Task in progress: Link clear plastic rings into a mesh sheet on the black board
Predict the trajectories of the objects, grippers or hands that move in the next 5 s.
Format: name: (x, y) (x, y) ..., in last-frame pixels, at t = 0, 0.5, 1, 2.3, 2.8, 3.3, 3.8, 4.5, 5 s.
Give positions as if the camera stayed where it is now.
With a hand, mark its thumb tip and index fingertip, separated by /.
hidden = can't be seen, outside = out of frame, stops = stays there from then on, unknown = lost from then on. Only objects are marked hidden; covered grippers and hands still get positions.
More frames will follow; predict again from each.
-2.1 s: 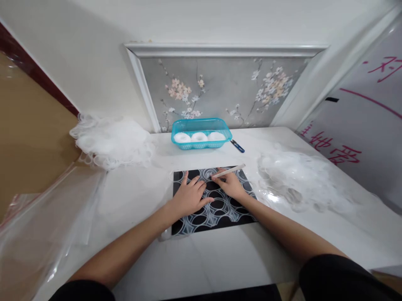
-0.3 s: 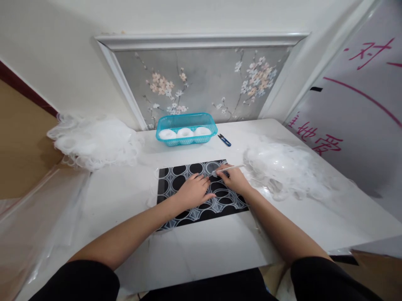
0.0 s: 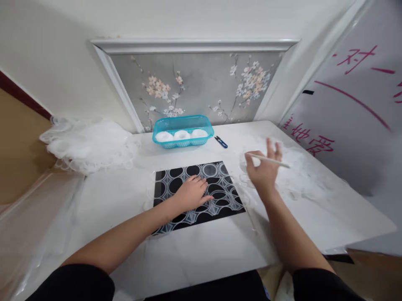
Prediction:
white craft knife: (268, 160) (221, 168) (223, 156) (222, 168) (230, 153) (220, 168) (219, 167) (283, 154) (220, 166)
left hand: (213, 198)/(208, 184) (215, 200)/(209, 182) (215, 196)/(210, 184) (229, 191)/(216, 179) (226, 192)/(216, 181) (222, 191)/(217, 181) (221, 191)/(218, 182) (226, 196)/(225, 183) (218, 191)/(211, 177)
right hand: (244, 154)/(244, 155) (213, 172)/(210, 172) (223, 158)/(216, 157) (215, 172)/(214, 173) (227, 159)/(222, 159) (213, 170)/(211, 170) (213, 171)/(210, 172) (262, 145)/(258, 144) (208, 172)/(205, 174)

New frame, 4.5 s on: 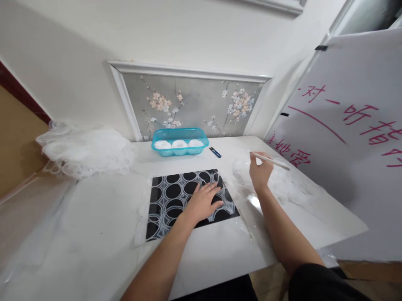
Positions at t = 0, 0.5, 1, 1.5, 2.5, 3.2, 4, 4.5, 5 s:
white craft knife: (270, 161) (216, 173) (212, 175) (212, 175) (211, 175) (238, 143) (203, 169) (202, 170) (202, 157)
left hand: (223, 201)/(221, 189) (214, 197)/(207, 184) (212, 198)/(206, 185) (202, 190)/(200, 185) (205, 193)/(201, 186) (208, 193)/(206, 185) (204, 197)/(191, 184) unknown
right hand: (252, 153)/(249, 153) (205, 178)/(202, 181) (205, 180)/(203, 181) (205, 180)/(203, 181) (204, 180)/(202, 181) (223, 145)/(220, 145) (190, 179)/(189, 180) (191, 180)/(189, 180) (195, 162)/(192, 162)

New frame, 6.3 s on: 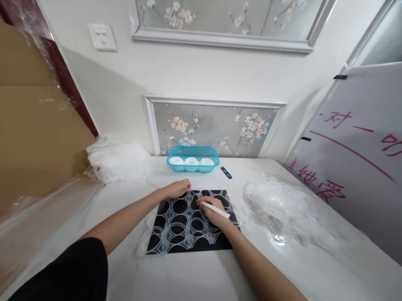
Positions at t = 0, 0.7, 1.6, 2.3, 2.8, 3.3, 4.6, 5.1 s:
white craft knife: (215, 209) (209, 212) (210, 213) (211, 213) (218, 213) (220, 209) (191, 189) (190, 192)
bunch of clear plastic rings: hidden hidden hidden (172, 169) (177, 181) (195, 210) hidden hidden
left hand: (191, 188)/(190, 189) (183, 180)/(181, 180) (182, 193)/(189, 195) (172, 164)/(170, 166) (179, 178)/(185, 165) (189, 214)/(205, 195) (176, 225)/(174, 205) (175, 220)/(171, 204)
right hand: (201, 203)/(196, 202) (198, 205)/(193, 203) (199, 205)/(193, 203) (199, 205)/(194, 203) (202, 195)/(198, 192) (209, 193)/(197, 192) (176, 193)/(176, 194) (176, 198)/(174, 198)

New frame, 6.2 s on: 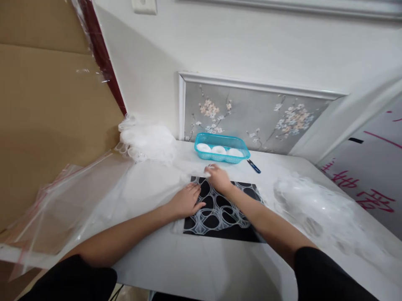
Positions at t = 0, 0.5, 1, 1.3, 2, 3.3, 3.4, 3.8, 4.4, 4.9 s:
white craft knife: (209, 173) (211, 175) (214, 177) (213, 177) (213, 176) (282, 154) (283, 161) outside outside outside
clear plastic ring mesh sheet: (220, 207) (220, 207) (220, 207) (220, 207) (220, 207) (220, 207) (220, 207) (231, 204) (332, 131) (314, 195)
bunch of clear plastic rings: hidden hidden hidden hidden hidden (252, 161) (277, 154) outside outside outside
left hand: (206, 205)/(202, 190) (207, 211)/(212, 202) (208, 211)/(211, 198) (208, 210)/(206, 195) (208, 211)/(206, 197) (209, 214)/(208, 202) (213, 225)/(212, 205) (230, 220)/(231, 208) (400, 96)/(382, 103) (272, 191)/(273, 189)

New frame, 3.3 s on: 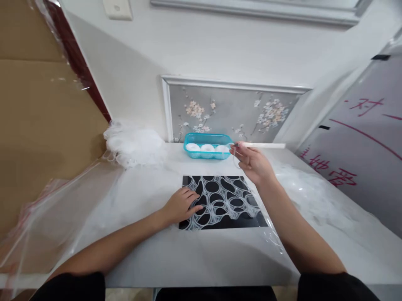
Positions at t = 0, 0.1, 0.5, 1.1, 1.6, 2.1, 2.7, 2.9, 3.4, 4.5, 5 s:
white craft knife: (259, 145) (260, 151) (352, 150) outside outside outside (238, 152) (234, 149) (254, 147) (208, 187) (208, 187)
clear plastic ring mesh sheet: (217, 201) (217, 201) (222, 196) (298, 121) (293, 178) hidden hidden hidden hidden hidden hidden
bunch of clear plastic rings: (235, 154) (255, 146) (353, 135) outside outside (337, 136) (224, 169) (226, 172) (233, 161) (206, 162) (202, 172)
left hand: (203, 208)/(201, 197) (207, 218)/(205, 199) (222, 211)/(222, 200) (341, 89)/(331, 94) (258, 179)/(259, 178) (294, 159)/(295, 151) (223, 161)/(220, 162) (211, 155)/(208, 145) (237, 167)/(226, 155) (213, 160)/(202, 138) (217, 168)/(201, 138)
right hand: (239, 142)/(235, 144) (257, 142)/(255, 144) (339, 125)/(342, 125) outside outside (346, 124)/(333, 126) (231, 151)/(229, 154) (231, 143)/(231, 145) (246, 145)/(237, 146) (211, 175)/(216, 183) (228, 157)/(218, 184)

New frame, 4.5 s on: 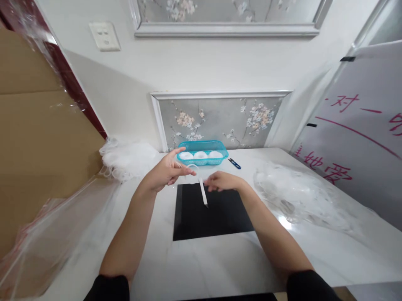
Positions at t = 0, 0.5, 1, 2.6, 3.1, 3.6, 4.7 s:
bunch of clear plastic rings: (191, 172) (189, 182) (195, 186) hidden (199, 158) (199, 159) (196, 157)
left hand: (195, 170)/(187, 149) (201, 177)/(187, 149) (208, 195)/(202, 157) (153, 176)/(154, 156) (128, 167)/(128, 159) (112, 153)/(111, 150) (62, 39)/(64, 43)
right hand: (202, 183)/(207, 190) (207, 166)/(202, 193) (221, 152)/(186, 184) unknown

